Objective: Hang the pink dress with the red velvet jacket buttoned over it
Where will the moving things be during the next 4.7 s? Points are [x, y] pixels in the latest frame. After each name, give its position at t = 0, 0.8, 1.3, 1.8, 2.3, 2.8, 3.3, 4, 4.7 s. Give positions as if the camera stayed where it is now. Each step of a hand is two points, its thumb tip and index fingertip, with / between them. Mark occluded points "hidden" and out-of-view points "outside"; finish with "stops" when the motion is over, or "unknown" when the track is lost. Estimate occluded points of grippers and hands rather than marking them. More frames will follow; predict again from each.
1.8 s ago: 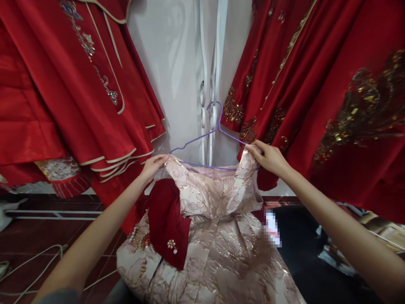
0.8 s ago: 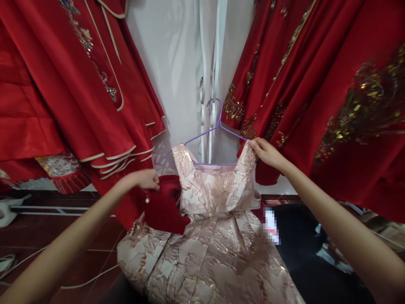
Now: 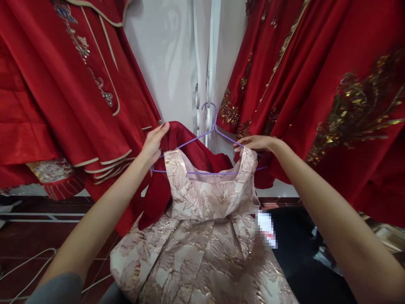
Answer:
red velvet jacket: [180, 152] [189, 152] [198, 152] [208, 151] [210, 154] [207, 157] [208, 167] [208, 164] [206, 173]
left hand: [170, 124]/[175, 123] [181, 137]/[186, 139] [179, 132]/[183, 133] [173, 132]/[176, 132] [169, 137]/[167, 133] [169, 161]/[167, 154] [201, 162]/[200, 156] [185, 155]/[185, 150] [204, 168]/[197, 164]
right hand: [236, 152]/[234, 149] [213, 162]/[212, 162] [218, 147]/[220, 144] [263, 140]/[256, 137] [287, 134]/[279, 137] [253, 179]/[256, 176] [206, 178]/[204, 186] [224, 179]/[228, 168] [214, 169]/[215, 165]

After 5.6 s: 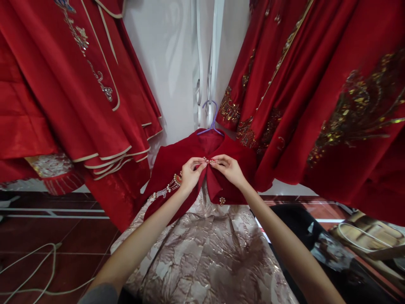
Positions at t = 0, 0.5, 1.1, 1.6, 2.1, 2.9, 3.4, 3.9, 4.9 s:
left hand: [207, 163]/[204, 161] [211, 165]/[209, 162] [210, 164]/[211, 161] [210, 164]/[212, 163] [201, 179]/[204, 177] [189, 185]/[190, 182] [188, 182]/[187, 178] [184, 182]/[185, 177] [226, 201]/[227, 201]
right hand: [212, 164]/[213, 161] [213, 164]/[215, 159] [213, 164]/[215, 159] [212, 163]/[215, 158] [220, 187]/[222, 180] [206, 191]/[207, 186] [197, 181]/[197, 176] [190, 178]/[188, 174] [229, 200]/[225, 202]

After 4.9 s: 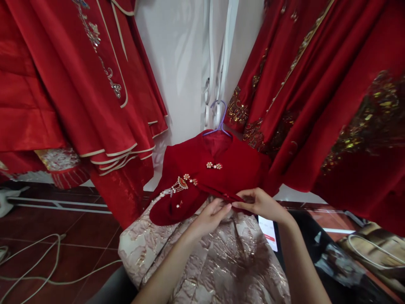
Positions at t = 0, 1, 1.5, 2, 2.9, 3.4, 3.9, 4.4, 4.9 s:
left hand: [232, 204]/[233, 203] [215, 198]/[204, 182] [184, 202]/[179, 193] [184, 207]/[182, 203] [194, 198]/[192, 196] [191, 200]/[192, 197] [183, 195]/[183, 191] [193, 206]/[193, 204] [194, 205]/[192, 206]
right hand: [235, 203]/[231, 205] [225, 197]/[220, 193] [220, 204]/[221, 196] [218, 207]/[221, 203] [194, 193]/[194, 192] [194, 197]/[193, 192] [205, 192]/[200, 189] [205, 200]/[203, 200] [200, 206]/[201, 205]

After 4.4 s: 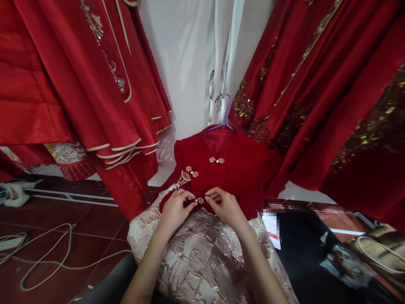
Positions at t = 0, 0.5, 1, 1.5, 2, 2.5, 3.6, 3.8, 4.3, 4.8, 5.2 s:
pink brocade dress: [209, 255] [209, 255] [209, 255] [209, 255] [209, 255] [209, 255] [209, 255] [209, 255] [214, 230] [217, 235] [218, 233]
red velvet jacket: [218, 173] [219, 174] [219, 174] [218, 175] [218, 175] [220, 174] [217, 148] [217, 147] [163, 175] [173, 214] [175, 215]
purple wire hanger: [224, 123] [224, 123] [224, 123] [224, 123] [224, 123] [224, 123] [224, 123] [224, 123] [222, 136] stops
left hand: [195, 203]/[195, 201] [196, 202]/[194, 203] [192, 182]/[192, 183] [192, 174]/[193, 174] [213, 161]/[215, 160] [219, 162]/[221, 162] [171, 138]/[177, 133] [179, 137]/[180, 137] [155, 148]/[153, 145] [184, 196]/[188, 198] [187, 144]/[188, 144]
right hand: [207, 197]/[205, 197] [202, 203]/[203, 201] [210, 212]/[212, 207] [210, 211]/[211, 206] [213, 222]/[214, 217] [214, 221]/[212, 216] [254, 155]/[273, 143] [251, 158]/[260, 147] [254, 146]/[255, 145] [254, 146]/[256, 144] [260, 152]/[263, 147]

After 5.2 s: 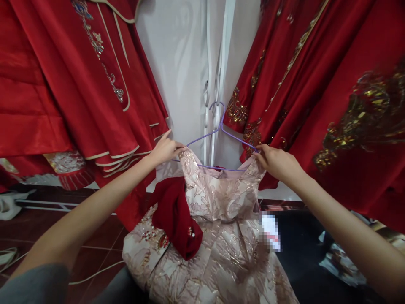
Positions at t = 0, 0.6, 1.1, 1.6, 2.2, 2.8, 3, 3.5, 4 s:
left hand: [185, 150]/[187, 150] [173, 174]/[168, 178] [216, 180]/[218, 179] [218, 186]/[217, 187] [224, 183]/[223, 185] [170, 160]/[170, 160] [171, 160]/[170, 161] [172, 159]/[169, 161] [174, 153]/[173, 154]
right hand: [255, 155]/[258, 150] [277, 172]/[273, 163] [280, 179]/[275, 174] [300, 184]/[294, 181] [261, 146]/[256, 143] [255, 150]/[258, 159] [255, 150]/[259, 159] stops

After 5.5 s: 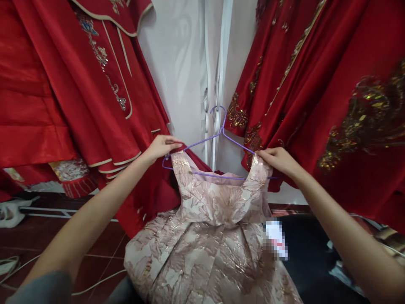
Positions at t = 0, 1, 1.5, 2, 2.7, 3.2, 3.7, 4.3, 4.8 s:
red velvet jacket: [163, 182] [216, 157] [218, 157] [222, 163] [219, 163] [222, 178] [221, 170] [215, 181] [215, 184]
left hand: [182, 146]/[183, 143] [190, 136]/[192, 135] [182, 132]/[185, 130] [183, 148]/[175, 151] [181, 152]/[177, 151] [204, 169]/[201, 164] [205, 177]/[209, 171] [212, 176]/[216, 170] [210, 175]/[209, 173]
right hand: [256, 151]/[262, 162] [248, 146]/[245, 142] unknown

